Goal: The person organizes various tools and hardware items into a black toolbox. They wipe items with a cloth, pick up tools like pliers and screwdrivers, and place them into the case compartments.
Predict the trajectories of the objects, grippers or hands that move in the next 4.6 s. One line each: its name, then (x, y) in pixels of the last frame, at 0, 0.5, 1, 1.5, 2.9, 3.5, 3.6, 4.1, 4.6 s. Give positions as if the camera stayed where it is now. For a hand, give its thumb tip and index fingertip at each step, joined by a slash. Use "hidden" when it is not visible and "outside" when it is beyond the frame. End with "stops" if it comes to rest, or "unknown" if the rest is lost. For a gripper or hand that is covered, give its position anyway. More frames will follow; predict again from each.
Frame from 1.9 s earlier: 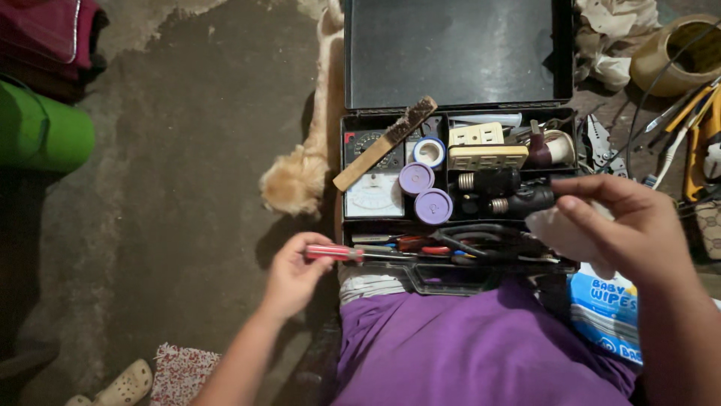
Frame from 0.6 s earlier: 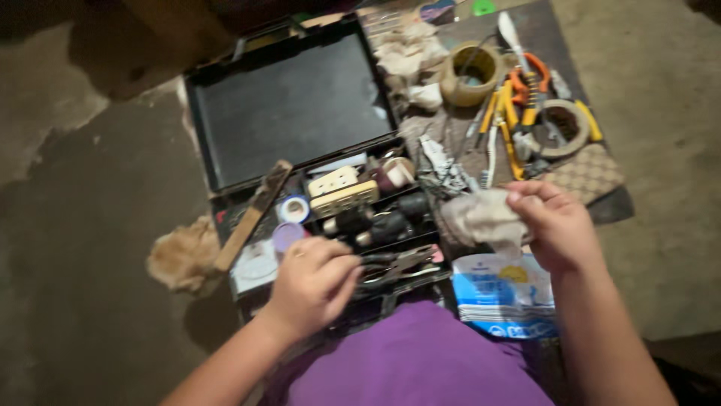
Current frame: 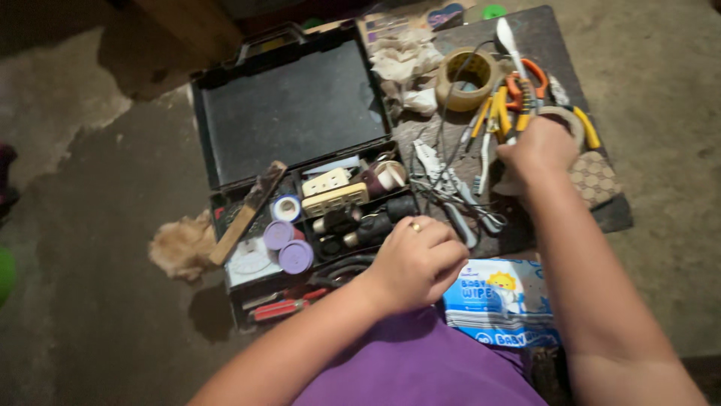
white wipe cloth: (507, 169) (479, 212) (417, 162) (438, 175) (452, 186) (580, 172) (570, 175) (542, 154) (495, 133)
yellow-handled cutting pliers: (500, 113) (444, 166) (399, 189) (310, 202) (266, 231) (260, 225) stops
yellow-handled paintbrush: (479, 122) (479, 122) (479, 122) (479, 122) (479, 122) (479, 122) (502, 103) (483, 133) (462, 168)
left hand: (464, 265)/(460, 257) (426, 195)/(442, 179) (386, 194)/(408, 181) (321, 234)/(301, 202) (247, 233)/(251, 227) (464, 142)/(463, 140) (485, 127)/(485, 128) (491, 151)/(493, 148) (439, 183)/(438, 180)
right hand: (503, 152)/(535, 137) (459, 217)/(470, 197) (457, 185)/(444, 179) (456, 155)/(448, 155) (478, 164)/(472, 166) (575, 158)/(602, 147) (569, 163)/(591, 152) (567, 145)/(564, 133) (540, 113)/(520, 105)

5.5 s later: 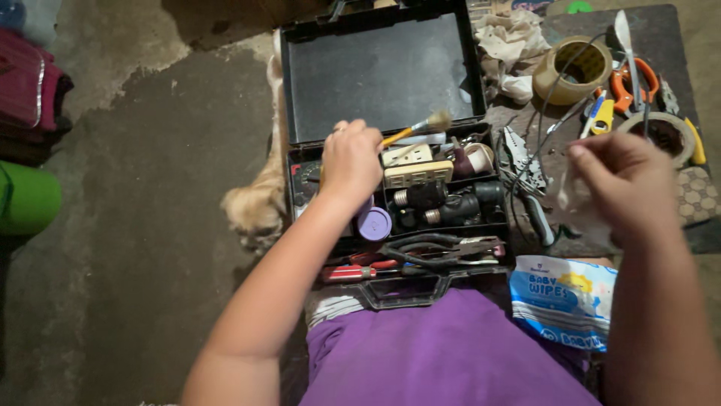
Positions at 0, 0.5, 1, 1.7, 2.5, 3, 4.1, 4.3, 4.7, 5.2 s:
white wipe cloth: (577, 203) (570, 205) (622, 199) (588, 188) (566, 142) (552, 230) hidden hidden (580, 216) (577, 206)
yellow-handled paintbrush: (412, 130) (439, 135) (443, 133) (449, 129) stops
thin metal tool: (563, 117) (563, 117) (563, 117) (552, 128) (534, 144) hidden hidden hidden hidden hidden
white and blue toothbrush: (589, 122) (589, 122) (589, 122) (589, 122) (589, 122) (589, 122) (589, 122) (589, 122) (589, 122) (618, 116)
black-handled pliers: (439, 250) (439, 250) (439, 250) hidden hidden (466, 244) (478, 246) (481, 243) (501, 240) hidden
left hand: (378, 145)/(381, 146) (398, 141)/(400, 143) (470, 131)/(469, 124) (581, 102)/(577, 104) (536, 173)/(531, 167) (452, 274)/(445, 264) (467, 263)/(463, 251) (472, 264)/(470, 257) (499, 244)/(488, 240) (525, 188)/(532, 176)
right hand: (573, 151)/(572, 149) (572, 162)/(569, 161) (653, 162)/(659, 160) (622, 155)/(623, 157) (570, 138)/(575, 125) (570, 201)/(549, 201) (493, 262)/(494, 256) (485, 261)/(493, 262) (587, 185)/(595, 182) (595, 160)/(606, 161)

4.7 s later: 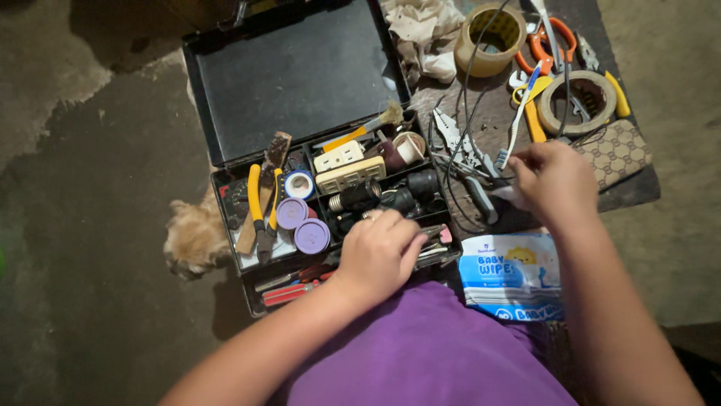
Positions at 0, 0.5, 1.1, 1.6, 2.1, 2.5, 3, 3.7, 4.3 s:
white wipe cloth: (509, 194) (499, 187) (483, 175) (509, 197) (534, 218) (507, 237) (489, 240) (525, 251) hidden
white and blue toothbrush: (519, 115) (521, 91) (456, 173) (438, 147) (475, 227) (460, 240) (440, 248) (466, 246) (431, 248)
black-handled pliers: (426, 237) hidden hidden hidden (404, 244) stops
left hand: (425, 241)/(413, 239) (429, 184)/(434, 172) (427, 184)/(416, 191) (416, 127)/(436, 137) (402, 222)/(401, 213) (388, 277)/(381, 256) (389, 277)/(376, 268) (389, 266)/(382, 266) (390, 272)/(381, 268)
right hand: (509, 163)/(517, 158) (511, 137)/(522, 135) (515, 149)/(490, 151) (443, 166)/(424, 161) (532, 200)/(527, 192) (504, 223)/(506, 218) (480, 240)/(484, 232) (522, 242)/(518, 234) (451, 249)/(458, 241)

